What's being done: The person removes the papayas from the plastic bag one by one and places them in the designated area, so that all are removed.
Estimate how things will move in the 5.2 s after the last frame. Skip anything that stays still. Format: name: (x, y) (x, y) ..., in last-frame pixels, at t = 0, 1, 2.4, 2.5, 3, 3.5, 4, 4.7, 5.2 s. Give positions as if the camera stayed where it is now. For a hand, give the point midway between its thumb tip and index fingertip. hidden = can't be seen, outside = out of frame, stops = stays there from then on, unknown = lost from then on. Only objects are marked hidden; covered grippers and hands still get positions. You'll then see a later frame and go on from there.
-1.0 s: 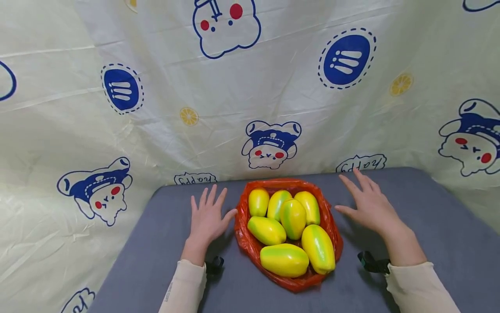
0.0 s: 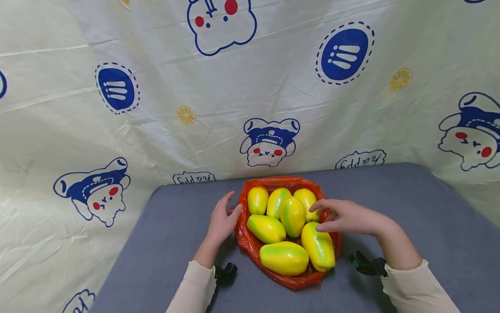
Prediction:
yellow-green papaya: (318, 246) (318, 246) (321, 240) (322, 238) (323, 232) (327, 220) (331, 208) (336, 199) (340, 197)
right hand: (320, 220) (317, 230) (317, 226) (317, 224) (318, 218) (324, 207) (330, 195) (336, 187) (341, 184)

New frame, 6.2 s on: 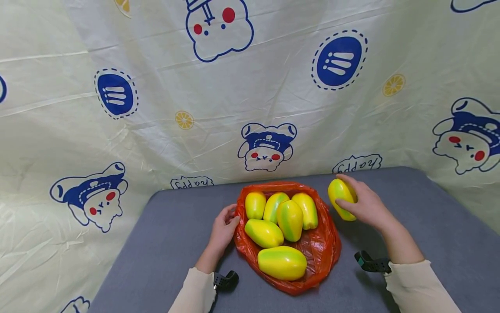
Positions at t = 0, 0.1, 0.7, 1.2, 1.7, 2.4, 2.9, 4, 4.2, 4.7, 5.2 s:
yellow-green papaya: (344, 200) (344, 200) (347, 200) (350, 203) (351, 204) stops
right hand: (343, 188) (344, 188) (347, 187) (351, 189) (352, 191) (353, 193) (354, 193) (349, 186) (346, 185) (337, 184) (326, 187)

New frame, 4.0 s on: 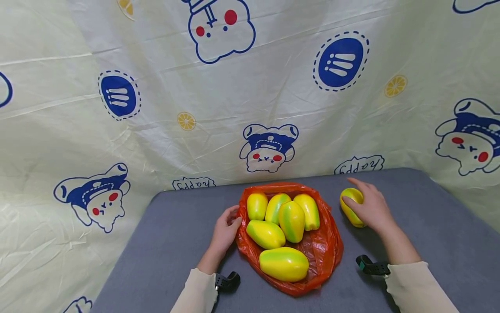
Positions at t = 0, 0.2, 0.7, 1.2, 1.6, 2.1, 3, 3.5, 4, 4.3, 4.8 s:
right hand: (351, 187) (348, 186) (339, 185) (328, 188) (320, 191) (309, 197) (299, 206) (297, 210) stops

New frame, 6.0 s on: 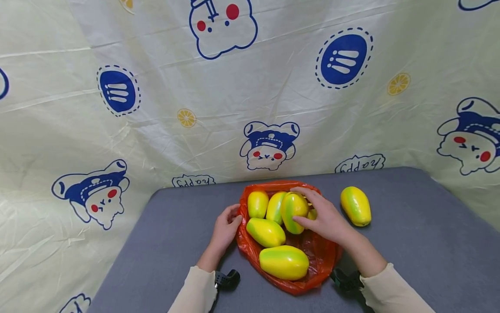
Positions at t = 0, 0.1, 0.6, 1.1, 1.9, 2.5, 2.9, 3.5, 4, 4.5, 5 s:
yellow-green papaya: (295, 213) (296, 212) (298, 206) (304, 200) (313, 194) (318, 192) (324, 189) (328, 187) (332, 186) (338, 184) (345, 182)
right hand: (300, 203) (300, 202) (302, 198) (308, 190) (317, 185) (322, 184) (327, 181) (332, 179) (335, 178) (340, 176) (348, 173)

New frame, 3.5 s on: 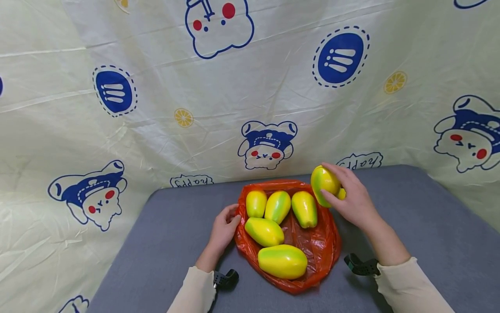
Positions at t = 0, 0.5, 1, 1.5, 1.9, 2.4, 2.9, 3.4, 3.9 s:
yellow-green papaya: (326, 186) (330, 185) (335, 183) (343, 180) (347, 179) (351, 178) (358, 177) (363, 177) (368, 178)
right hand: (330, 178) (333, 177) (338, 175) (345, 172) (349, 170) (355, 169) (361, 167) (368, 166) (371, 168)

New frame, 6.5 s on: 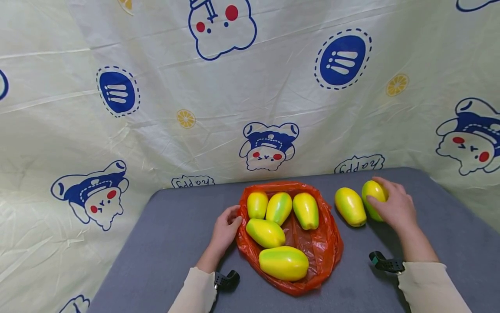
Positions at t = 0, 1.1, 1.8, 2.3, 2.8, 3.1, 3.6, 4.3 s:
right hand: (378, 185) (378, 189) (379, 189) (376, 184) (367, 181) (360, 180) (346, 182) (332, 188)

